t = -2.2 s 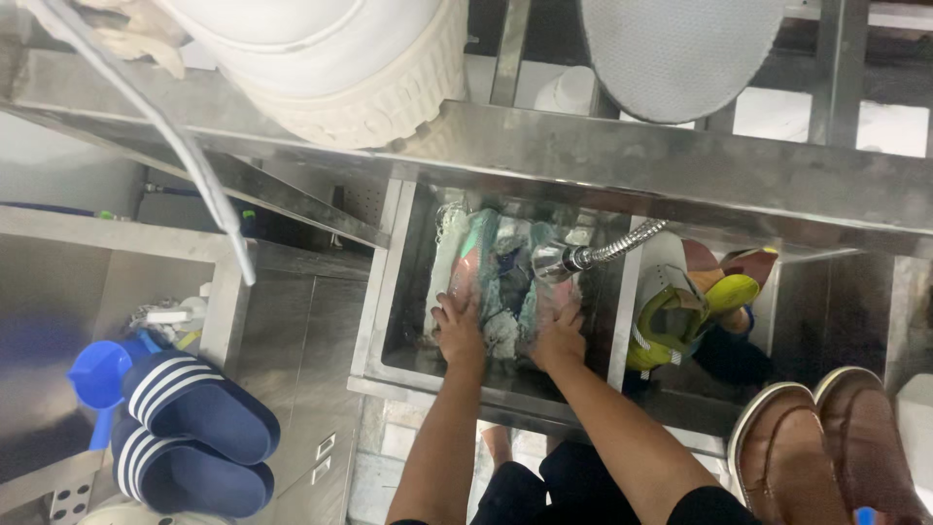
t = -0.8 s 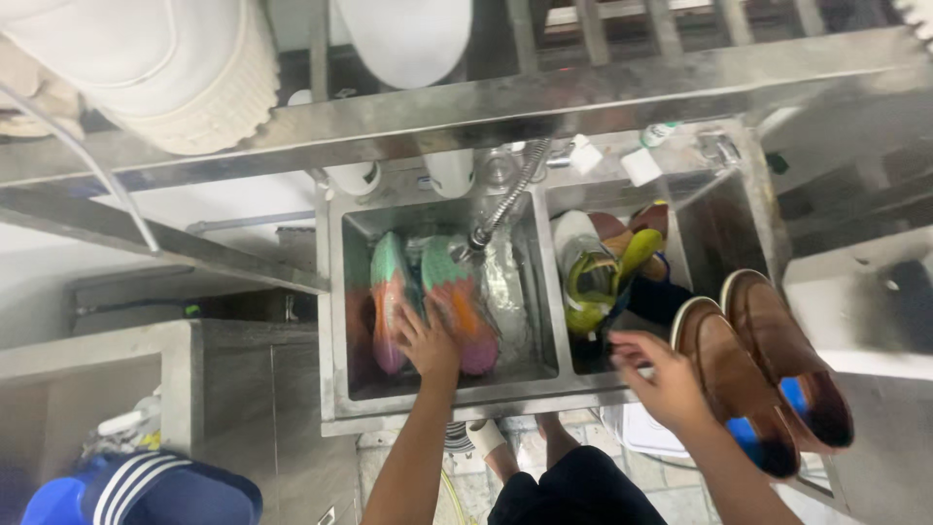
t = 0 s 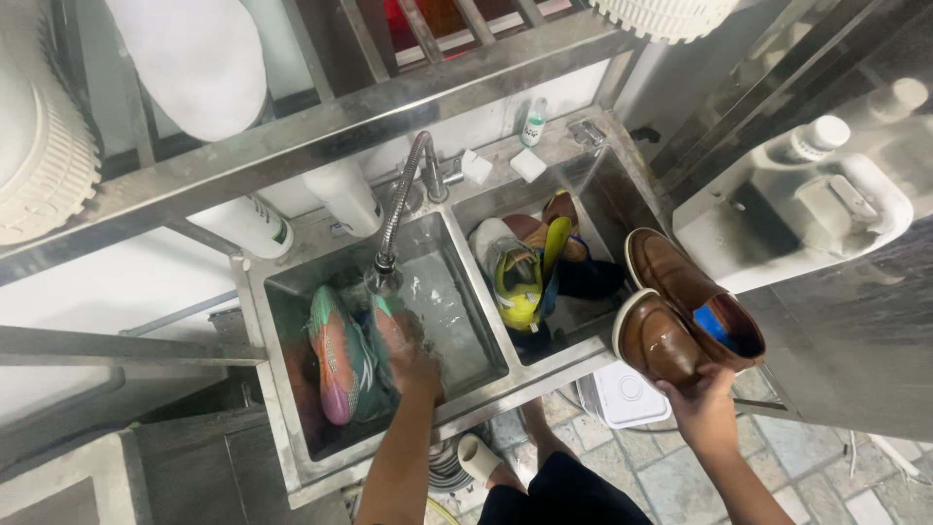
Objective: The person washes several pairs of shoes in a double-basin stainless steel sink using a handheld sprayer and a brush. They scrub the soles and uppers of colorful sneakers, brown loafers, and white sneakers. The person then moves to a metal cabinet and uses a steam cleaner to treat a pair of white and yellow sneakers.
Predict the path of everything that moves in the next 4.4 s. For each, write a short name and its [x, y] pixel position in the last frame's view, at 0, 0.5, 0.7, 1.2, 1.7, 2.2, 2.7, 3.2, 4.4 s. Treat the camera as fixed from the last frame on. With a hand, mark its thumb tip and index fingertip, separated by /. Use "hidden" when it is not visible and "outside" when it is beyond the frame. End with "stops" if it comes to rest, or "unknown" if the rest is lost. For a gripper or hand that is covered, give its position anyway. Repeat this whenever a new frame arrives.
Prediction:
green, orange and purple sneaker: [391, 338] [387, 329] [386, 322] [396, 321] [396, 321] [396, 321] [396, 321] [368, 302] [374, 303]
brown leather loafer: [663, 346] [540, 325] [445, 323] [435, 277] [442, 298] [445, 298] [444, 291] [436, 271] [433, 283]
brown leather loafer: [695, 298] [695, 298] [695, 298] [695, 298] [695, 298] [679, 282] [654, 304] [435, 320] [411, 316]
left hand: [436, 373]/[431, 358] [428, 365]/[424, 351] [404, 345]/[414, 334] [442, 318]/[420, 284] [443, 326]/[440, 324] [440, 330]/[425, 294] [432, 321]/[422, 294] [405, 332]/[387, 306] [412, 321]/[377, 321]
right hand: [660, 384]/[703, 367] [560, 339]/[580, 335] [457, 315]/[474, 306] [442, 322]/[437, 301] [632, 290]/[629, 279] [678, 319]/[728, 264] [663, 320]/[700, 287] [453, 338]/[452, 332] [433, 311]/[445, 291]

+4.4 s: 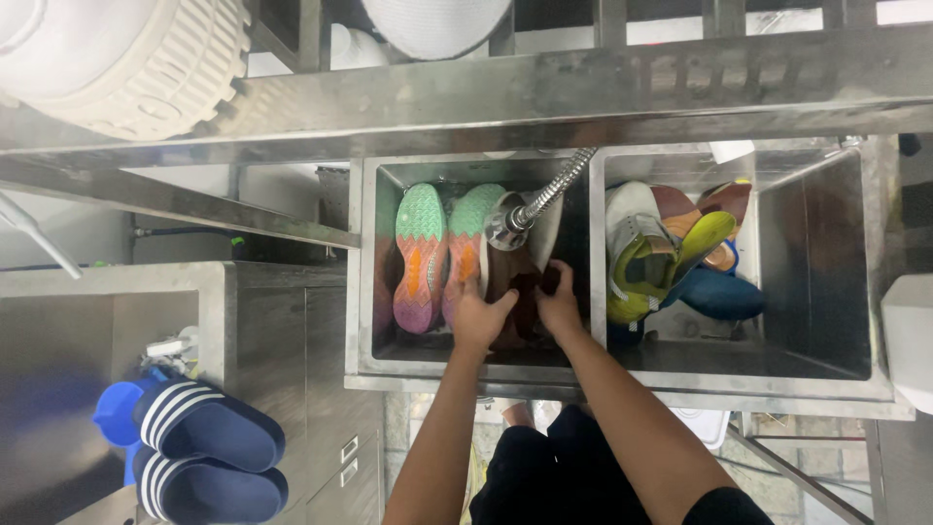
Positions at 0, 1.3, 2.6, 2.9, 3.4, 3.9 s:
brown leather loafer: [544, 251] [540, 271] [555, 243] [551, 239] [552, 247] [553, 249]
brown leather loafer: [507, 277] [480, 251] hidden hidden [503, 274] [508, 273]
left hand: [512, 293]/[473, 274] [480, 273]/[457, 244] [550, 272]/[520, 242] [548, 270]/[517, 239] [524, 283]/[507, 284] [535, 282]/[516, 277]
right hand: [533, 282]/[552, 263] [544, 286]/[572, 265] [536, 310]/[552, 259] [531, 310]/[552, 256] [548, 302]/[538, 263] [545, 305]/[541, 263]

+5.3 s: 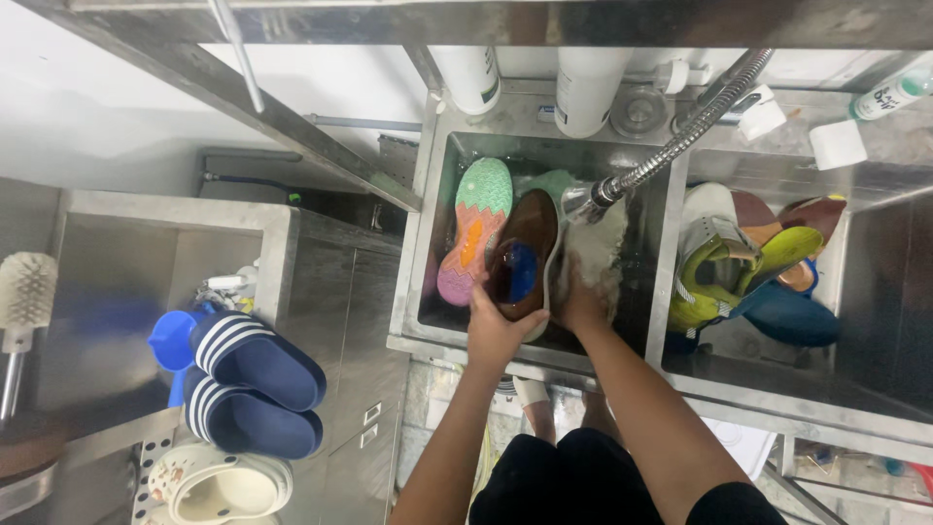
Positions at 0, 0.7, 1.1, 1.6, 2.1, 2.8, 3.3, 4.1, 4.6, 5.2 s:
brown leather loafer: [593, 255] [590, 258] [584, 257] [635, 243] [700, 263] [678, 284] [695, 276] [691, 287] [575, 313] [448, 326]
brown leather loafer: [522, 260] [506, 261] [511, 257] [536, 257] [601, 260] [618, 263] [592, 278] [516, 266] [457, 316] [385, 316]
left hand: [545, 312]/[488, 274] [503, 307]/[478, 298] [516, 303]/[493, 291] [539, 292]/[528, 295] [602, 283]/[593, 284] [613, 288]/[600, 286] [587, 299]/[573, 303] [500, 291]/[511, 277] [456, 349]/[447, 349] [415, 359]/[400, 334]
right hand: [545, 307]/[578, 254] [584, 290]/[605, 261] [573, 270]/[612, 265] [597, 313]/[659, 270] [662, 333]/[727, 296] [674, 347]/[706, 308] [649, 356]/[731, 322] [666, 378]/[734, 338] [567, 394]/[587, 340] [465, 374]/[466, 352]

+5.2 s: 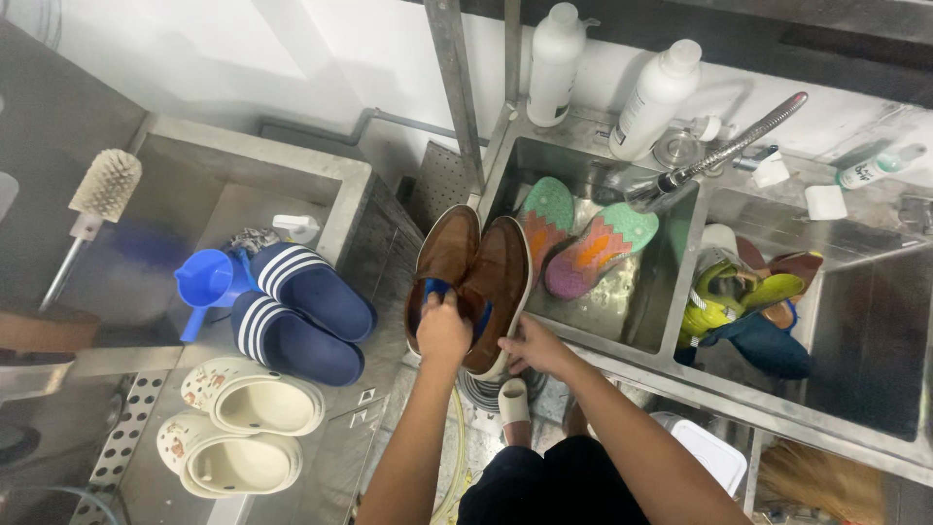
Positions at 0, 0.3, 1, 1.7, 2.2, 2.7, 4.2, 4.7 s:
brown leather loafer: [496, 296] [502, 310] [502, 309] [506, 312] [497, 324] [501, 339] hidden hidden
brown leather loafer: [443, 274] [448, 285] [452, 278] [459, 274] [452, 290] [459, 297] hidden hidden
white insole: outside outside [739, 268] [713, 382] [676, 353] stops
white high-top sneaker: outside outside outside outside outside outside [813, 455] [830, 468]
left hand: [462, 318]/[451, 294] [462, 323]/[457, 304] [469, 328]/[454, 310] [476, 332]/[461, 309] [463, 337]/[456, 322] [463, 351]/[458, 330] unknown
right hand: [502, 342]/[503, 326] [568, 288]/[573, 287] unknown

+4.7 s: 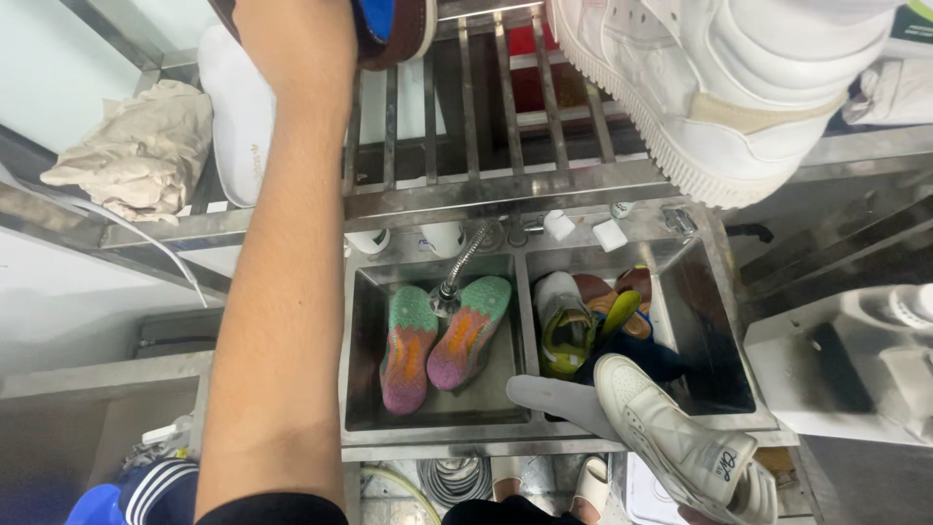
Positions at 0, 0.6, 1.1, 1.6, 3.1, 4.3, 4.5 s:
green, orange and purple sneaker: [468, 332] [468, 332] [472, 317] [443, 328] [433, 334] [424, 313] [423, 317]
white insole: [558, 401] [558, 401] [558, 401] [558, 401] [681, 366] [679, 356] [679, 356]
white high-top sneaker: [682, 442] [673, 409] [549, 355] [485, 322] [483, 328] stops
right hand: [672, 491]/[696, 436] [670, 480]/[686, 419] [591, 393]/[605, 349] [487, 310]/[515, 283] [684, 359]/[696, 343] [485, 368]/[481, 319] [477, 371]/[479, 329]

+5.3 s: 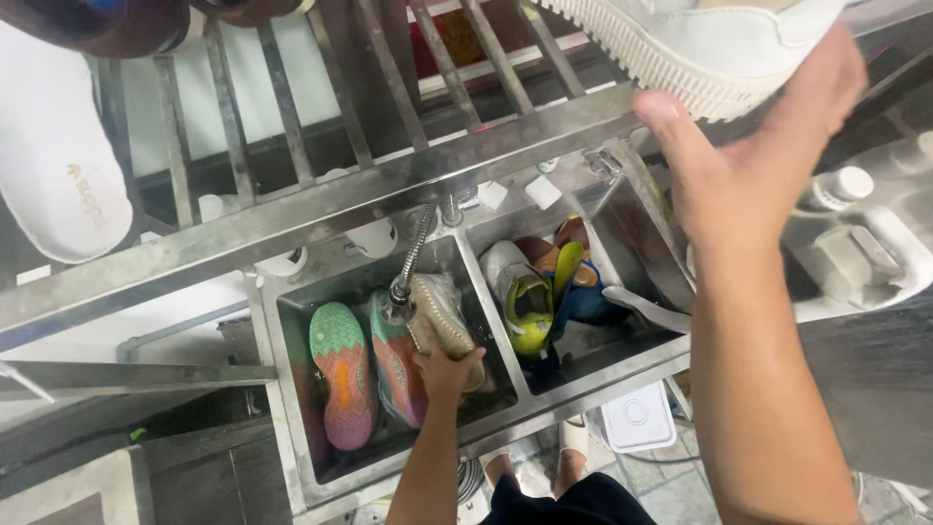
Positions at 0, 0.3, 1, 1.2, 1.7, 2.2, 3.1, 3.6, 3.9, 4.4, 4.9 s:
white high-top sneaker: [443, 330] [437, 314] [437, 319] [435, 317] [428, 308] [421, 326] [421, 326] [426, 334] [417, 340] [423, 330] [423, 342]
white high-top sneaker: [700, 47] [741, 97] [512, 327] [480, 365] [458, 383] [458, 365] [445, 375] [469, 334] [457, 318] [465, 318] [466, 332]
left hand: [482, 355]/[421, 319] [468, 353]/[423, 309] [442, 359]/[426, 315] [440, 361]/[422, 319] [431, 352]/[413, 326] [475, 378]/[433, 343] [395, 389]/[406, 391] [451, 360]/[395, 332] [446, 361]/[383, 339] [442, 365]/[397, 338] [412, 361]/[383, 352]
right hand: [650, 127]/[810, 29] [789, 166]/[911, 109] [539, 311]/[560, 275] [476, 304]/[504, 279] [446, 323]/[476, 303] [457, 331]/[451, 316] [466, 372]/[432, 339] [455, 365]/[479, 301] [441, 360]/[457, 303] [453, 365]/[464, 304] [456, 370]/[466, 308]

